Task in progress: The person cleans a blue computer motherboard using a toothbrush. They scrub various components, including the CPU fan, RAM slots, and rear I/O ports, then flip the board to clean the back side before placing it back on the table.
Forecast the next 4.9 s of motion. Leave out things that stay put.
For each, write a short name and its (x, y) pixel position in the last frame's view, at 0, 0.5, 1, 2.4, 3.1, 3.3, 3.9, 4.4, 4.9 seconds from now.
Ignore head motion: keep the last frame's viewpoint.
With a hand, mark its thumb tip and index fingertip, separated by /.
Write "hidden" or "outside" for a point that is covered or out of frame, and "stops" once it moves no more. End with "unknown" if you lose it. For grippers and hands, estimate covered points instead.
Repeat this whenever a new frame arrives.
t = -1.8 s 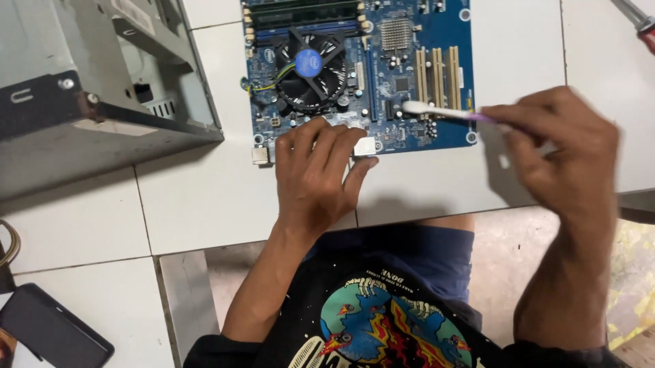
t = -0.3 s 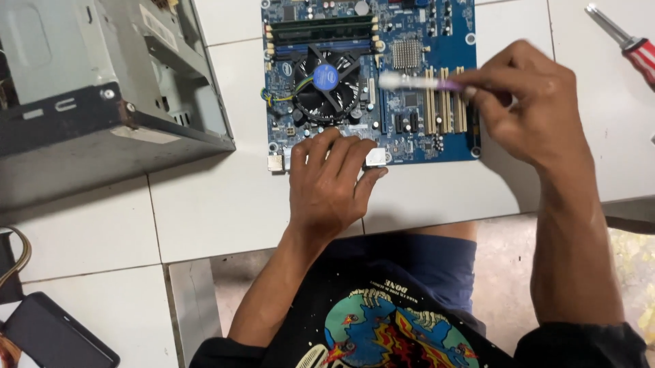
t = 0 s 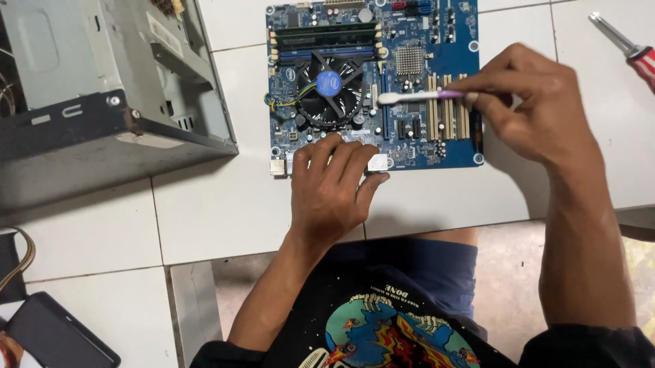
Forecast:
white and purple toothbrush: (450, 94) (482, 53) (471, 78) (502, 88) (484, 63) (479, 66) (471, 77) stops
right hand: (475, 96)/(460, 86) (500, 55)/(493, 39) (492, 89)/(481, 69) (522, 93)/(515, 81) (505, 67)/(494, 52) (498, 66)/(486, 52) (498, 80)/(483, 67) (488, 78)/(476, 63) (491, 83)/(479, 66)

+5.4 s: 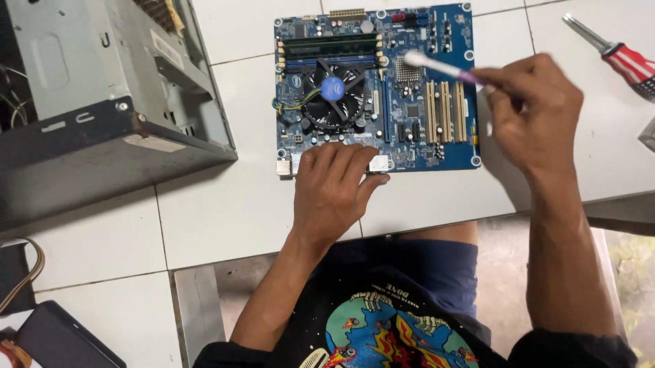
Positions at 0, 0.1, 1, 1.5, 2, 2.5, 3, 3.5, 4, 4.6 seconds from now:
blue computer motherboard: (376, 90) (377, 89) (377, 90) (379, 92) (379, 91) (379, 91) (379, 90) (377, 89) (417, 66) (409, 107)
white and purple toothbrush: (467, 77) (467, 81) (472, 70) (494, 67) (506, 113) (505, 145) (490, 160) (523, 171) (637, 157) (535, 109)
left hand: (390, 170)/(374, 153) (390, 171)/(374, 153) (390, 172)/(375, 154) (392, 174)/(376, 155) (391, 173)/(376, 153) (392, 173)/(374, 153) (391, 174)/(374, 153) (397, 180)/(372, 152) (247, 109)/(220, 55) (342, 134)/(331, 123)
right hand: (488, 84)/(474, 68) (492, 84)/(478, 69) (497, 78)/(484, 58) (518, 78)/(507, 57) (541, 124)/(522, 104) (533, 155)/(521, 136) (517, 170)/(504, 155) (540, 185)/(534, 167) (623, 180)/(609, 146) (510, 134)/(513, 104)

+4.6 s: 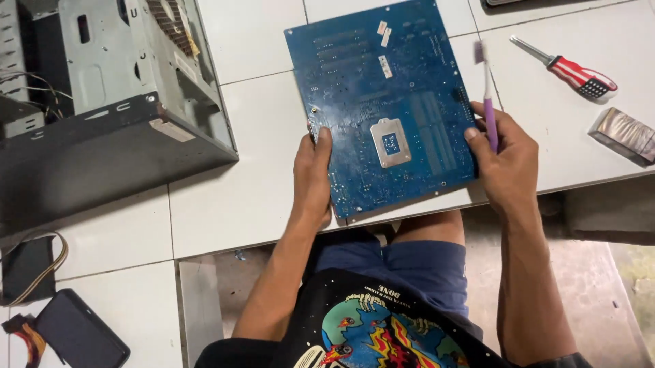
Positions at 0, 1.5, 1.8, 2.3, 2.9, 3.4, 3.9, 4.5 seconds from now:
blue computer motherboard: (383, 110) (360, 108) (365, 108) (365, 108) (364, 110) (365, 110) (364, 107) (361, 104)
white and purple toothbrush: (489, 108) (412, 166) (399, 138) (380, 126) (382, 62) (406, 60) (423, 134) (451, 176)
left hand: (324, 130)/(320, 129) (302, 124)/(290, 129) (300, 121)/(292, 126) (292, 123)/(294, 118) (295, 124)/(293, 122) (293, 122)/(290, 123) (295, 119)/(291, 120) (291, 119)/(288, 116)
right hand: (471, 130)/(472, 106) (440, 200)/(416, 166) (423, 169)/(402, 137) (405, 156)/(380, 128) (406, 86)/(381, 60) (415, 75)/(403, 56) (437, 165)/(422, 133) (461, 208)/(456, 182)

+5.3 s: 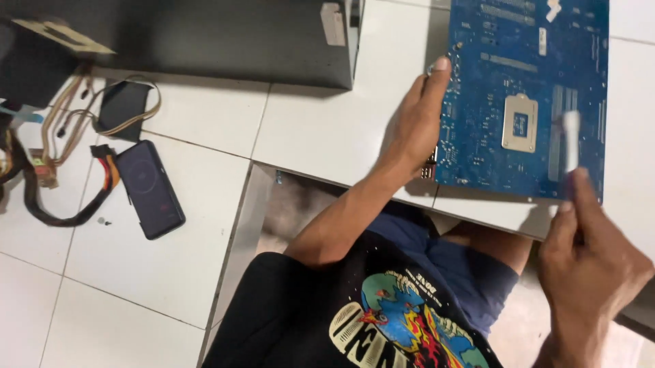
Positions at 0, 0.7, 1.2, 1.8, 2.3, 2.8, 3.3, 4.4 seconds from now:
blue computer motherboard: (526, 87) (533, 81) outside (554, 150) (528, 99) (521, 93) (526, 94) (531, 99)
white and purple toothbrush: (571, 179) (542, 215) outside outside (610, 187) (568, 182) (582, 149) (573, 140)
left hand: (442, 62)/(443, 66) (463, 54)/(432, 57) (603, 52)/(565, 21) (511, 191)/(525, 207) (492, 178)/(499, 156) (507, 179)/(511, 149) (513, 180)/(516, 148) (508, 184)/(508, 157)
right hand: (571, 201)/(585, 172) (545, 236)/(541, 215) outside (650, 231)/outside (610, 225)/(622, 187) (568, 212)/(573, 183) (581, 180)/(587, 146) (556, 176)/(564, 145)

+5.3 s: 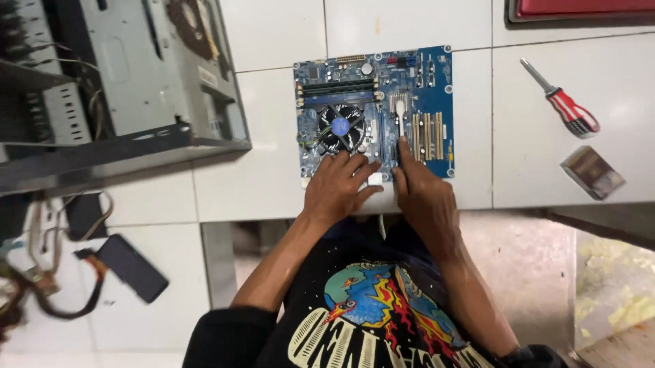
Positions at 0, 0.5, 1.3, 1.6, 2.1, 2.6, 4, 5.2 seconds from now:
white and purple toothbrush: (402, 139) (416, 122) (425, 122) (423, 117) (459, 158) (453, 169) (381, 164) (362, 162)
left hand: (382, 187)/(378, 167) (381, 192)/(382, 174) (386, 189)/(384, 167) (387, 188)/(386, 166) (384, 190)/(384, 165) (384, 189)/(384, 164) (326, 186)/(315, 171) (326, 184)/(314, 168)
right hand: (396, 171)/(397, 142) (416, 158)/(414, 127) (426, 163)/(421, 126) (425, 156)/(416, 121) (487, 185)/(464, 159) (487, 185)/(459, 168) (402, 187)/(374, 171) (386, 178)/(361, 167)

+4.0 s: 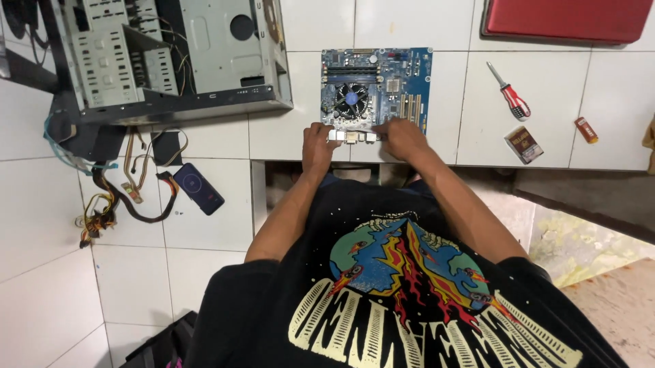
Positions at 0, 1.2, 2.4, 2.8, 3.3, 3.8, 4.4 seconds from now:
white and purple toothbrush: (377, 128) (365, 125) (367, 127) (365, 126) (372, 127) (398, 131) (421, 131)
right hand: (389, 143)/(372, 132) (379, 136)/(364, 129) (381, 136)/(366, 128) (378, 136)/(364, 129) (382, 135)/(370, 130) (407, 140)/(396, 133) (433, 140)/(427, 129)

